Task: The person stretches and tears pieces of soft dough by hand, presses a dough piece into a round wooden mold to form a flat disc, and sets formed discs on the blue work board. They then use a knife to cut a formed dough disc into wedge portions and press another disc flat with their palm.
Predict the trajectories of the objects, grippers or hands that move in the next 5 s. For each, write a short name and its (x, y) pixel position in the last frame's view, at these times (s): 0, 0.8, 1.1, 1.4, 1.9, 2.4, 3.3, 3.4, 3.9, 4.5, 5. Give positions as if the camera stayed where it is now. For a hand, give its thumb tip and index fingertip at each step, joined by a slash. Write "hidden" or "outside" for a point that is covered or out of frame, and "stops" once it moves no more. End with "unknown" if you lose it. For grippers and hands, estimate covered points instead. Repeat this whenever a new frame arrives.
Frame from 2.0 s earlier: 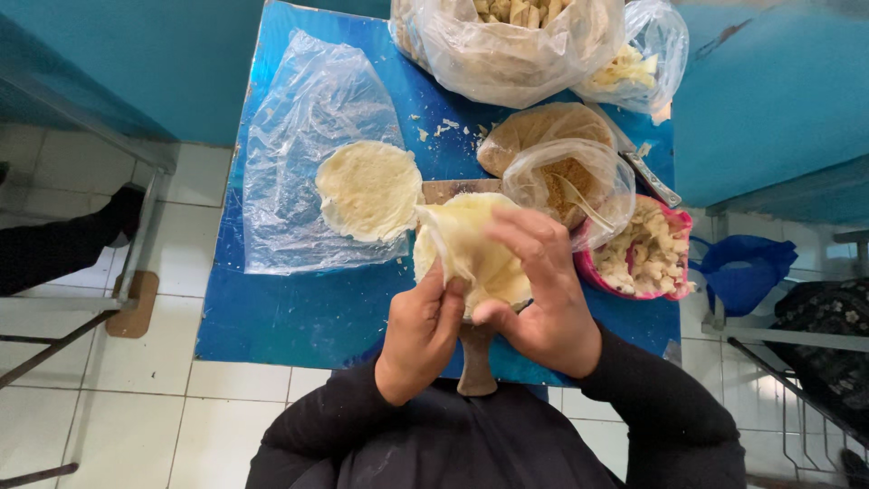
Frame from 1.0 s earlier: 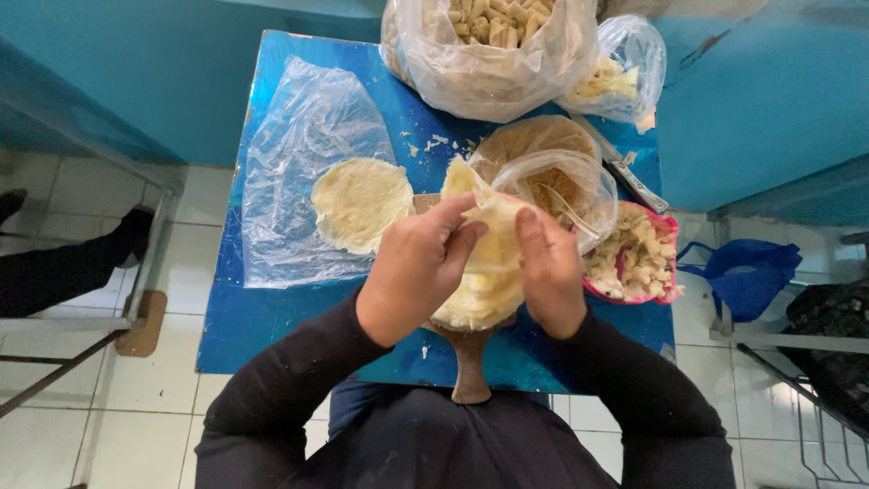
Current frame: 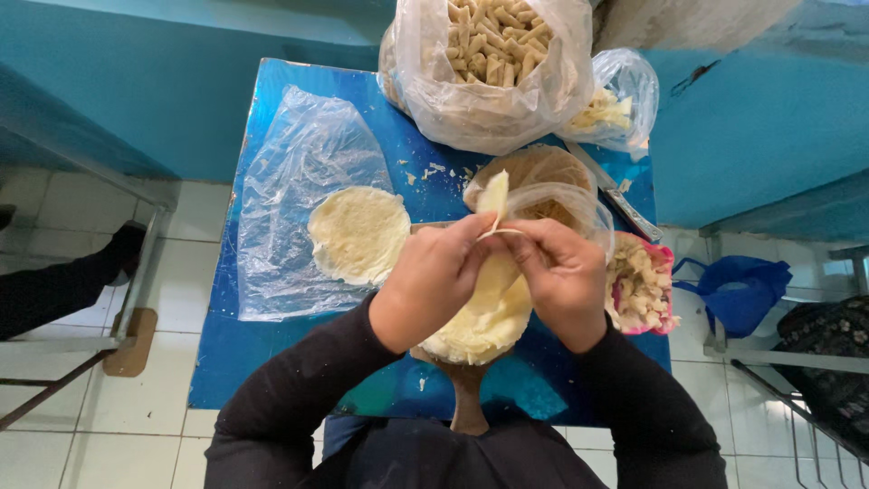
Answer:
thin round dough sheet: (493, 234) (496, 248) (495, 254) (497, 234) (498, 248) (503, 231) (504, 248) (503, 254) (499, 251) stops
left hand: (499, 238)/(502, 210) (478, 242)/(486, 213) (484, 236)/(496, 208) (481, 226)/(487, 212) (495, 243)/(493, 222) (494, 241)/(499, 220) (517, 242)/(497, 204) (505, 239)/(498, 210) (481, 212)/(474, 205) (498, 233)/(494, 206) (491, 240)/(500, 207)
right hand: (518, 241)/(508, 231) (518, 224)/(508, 214) (517, 229)/(506, 226) (515, 240)/(504, 221) (517, 245)/(514, 226) (500, 256)/(511, 232) (520, 237)/(521, 228) (519, 234)/(520, 226) (524, 224)/(529, 219) (522, 236)/(522, 219) (514, 243)/(511, 224)

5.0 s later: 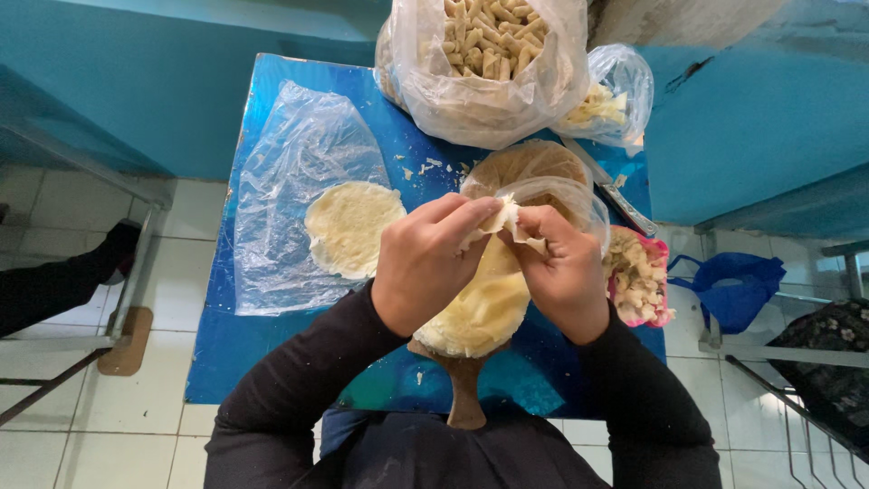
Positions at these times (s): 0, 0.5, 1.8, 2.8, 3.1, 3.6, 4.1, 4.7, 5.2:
thin round dough sheet: (496, 242) (482, 238) (318, 158) (368, 159) (462, 229) (493, 220) (493, 210) (493, 212) (503, 213)
thin round dough sheet: hidden hidden (557, 239) (463, 284) (466, 303) stops
left hand: (487, 235)/(496, 202) (457, 208)/(463, 181) (282, 108)/(293, 124) (361, 122)/(367, 128) (479, 174)/(481, 169) (495, 202)/(506, 195) (495, 229)/(509, 189) (497, 210)/(482, 191) (498, 218)/(497, 205)
right hand: (510, 239)/(506, 219) (515, 224)/(506, 219) (586, 209)/(570, 194) (448, 351)/(448, 290) (505, 253)/(506, 232) (512, 220)/(517, 205) (509, 224)/(513, 212) (517, 221)/(521, 218) (509, 229)/(501, 207)

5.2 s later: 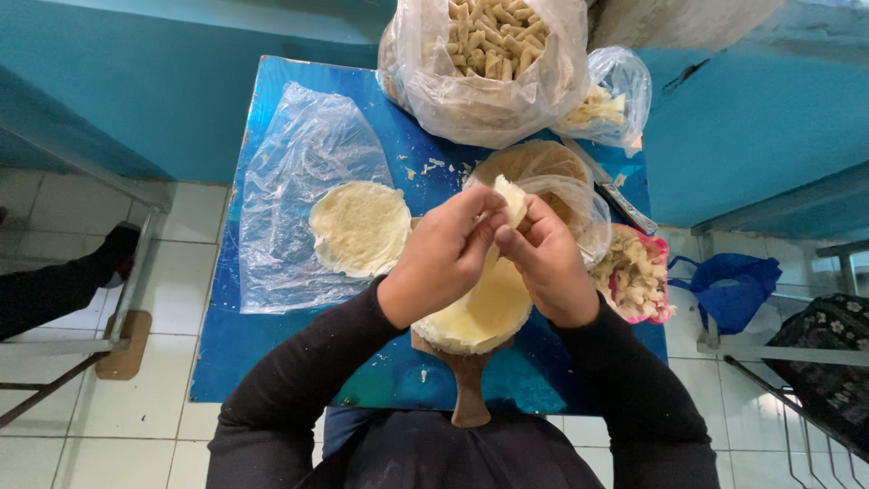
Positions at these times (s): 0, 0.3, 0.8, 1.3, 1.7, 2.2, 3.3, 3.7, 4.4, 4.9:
thin round dough sheet: (505, 211) (494, 224) (433, 165) (304, 147) (338, 179) (462, 252) (467, 296) stops
thin round dough sheet: hidden hidden (515, 191) (534, 245) (468, 280) (485, 303) hidden hidden hidden hidden
thin round pale dough sheet: (360, 228) (360, 228) (360, 228) (360, 228) (360, 228) (360, 228) (373, 222) (439, 214) (492, 187) (505, 181)
left hand: (499, 219)/(498, 206) (512, 236)/(482, 203) (385, 133)/(401, 138) (256, 93)/(283, 79) (328, 142)/(346, 131) (483, 281)/(499, 255) (357, 209)/(346, 199) (423, 178)/(426, 175) (502, 211)/(494, 194) (499, 213)/(485, 207)
right hand: (510, 229)/(501, 208) (518, 223)/(516, 214) (546, 208)/(535, 200) (542, 219)/(537, 219) (483, 253)/(482, 242) (522, 218)/(496, 227) (487, 261)/(492, 206) (481, 273)/(468, 232) (539, 194)/(512, 178) (531, 192)/(516, 186)

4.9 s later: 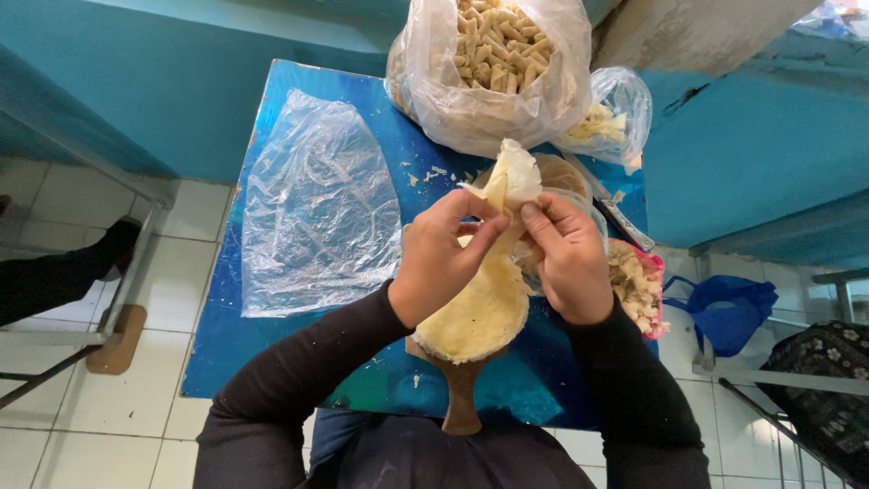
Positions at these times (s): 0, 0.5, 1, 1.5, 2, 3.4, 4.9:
thin round pale dough sheet: (508, 193) (492, 200) (462, 199) (378, 169) (418, 194) (454, 222) (429, 235)
thin round dough sheet: hidden hidden (547, 196) (532, 250) (469, 295) stops
left hand: (500, 225)/(487, 218) (461, 191)/(451, 154) (425, 161)/(423, 129) (346, 147)/(338, 115) (394, 171)/(386, 133) (421, 205)/(399, 162) (400, 190)/(417, 149)
right hand: (533, 205)/(518, 199) (533, 205)/(518, 194) (606, 182)/(593, 167) (561, 219)/(545, 212) (498, 272)/(489, 234) (492, 271)/(486, 259) (602, 278)/(594, 255)

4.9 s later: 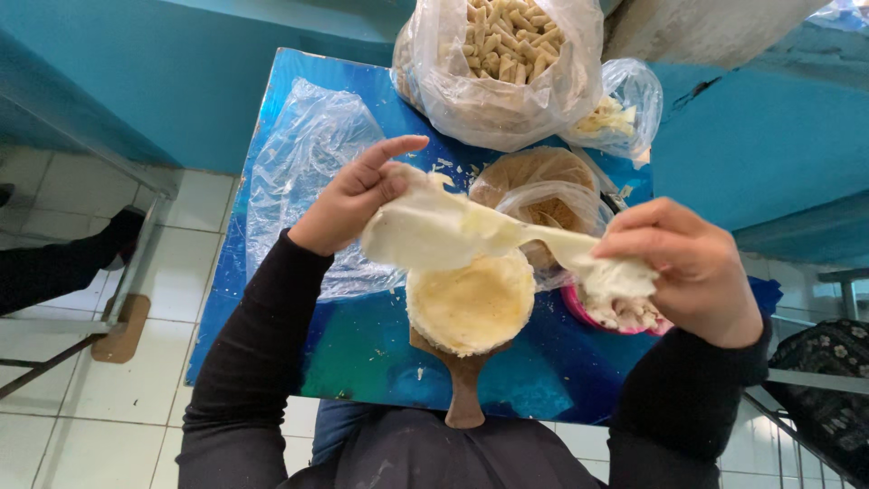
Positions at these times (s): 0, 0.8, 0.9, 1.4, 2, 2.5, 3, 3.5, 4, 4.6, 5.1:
thin round pale dough sheet: (434, 228) (427, 240) (420, 220) (352, 224) (465, 214) (472, 262) (467, 274) (467, 276) hidden hidden hidden
torn crumpled dough piece: (604, 272) (514, 230) (514, 211) (470, 194) (467, 195) stops
stack of round dough sheets: (470, 302) (470, 302) (470, 302) (470, 302) (470, 302) (470, 302) (470, 302) (470, 302) (469, 293) (469, 284) (470, 281)
left hand: (404, 183)/(422, 142) (419, 201)/(439, 151) (403, 202)/(426, 147) (365, 188)/(376, 130) (461, 211)/(473, 168) (458, 313)/(464, 302) (461, 349)/(466, 328) (460, 336)/(466, 326) (429, 325)/(431, 308) (448, 332)/(464, 320) (446, 333)/(465, 326)
right hand: (606, 274)/(599, 250) (503, 233)/(504, 219) (517, 201)/(519, 192) (481, 201)/(475, 165) (506, 204)/(503, 196) (529, 299)/(513, 289) (533, 314)/(516, 299) (516, 321)/(502, 308) (481, 349)/(466, 298) (484, 304)/(469, 276) (482, 300)/(471, 271)

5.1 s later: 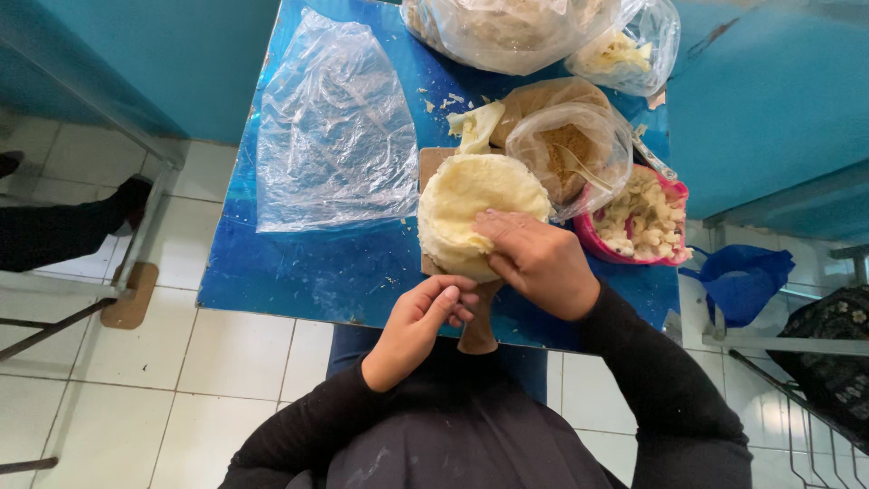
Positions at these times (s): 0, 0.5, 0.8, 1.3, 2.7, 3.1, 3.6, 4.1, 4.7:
stack of round dough sheets: (482, 215) (482, 214) (482, 214) (481, 214) (460, 212) (375, 127) (371, 147) (363, 144) (363, 144)
left hand: (454, 292)/(473, 287) (445, 287)/(470, 274) (441, 294)/(468, 280) (450, 293)/(483, 285) (430, 211)/(458, 204) (351, 115)/(372, 110) (393, 163)/(374, 127) (442, 214)/(431, 203) (481, 155)/(472, 114)
right hand: (492, 255)/(480, 224) (492, 253)/(477, 222) (490, 261)/(473, 229) (498, 253)/(477, 224) (456, 305)/(448, 254) (515, 213)/(509, 183) (502, 233)/(505, 185) (484, 238)/(480, 196) (644, 156)/(653, 155)

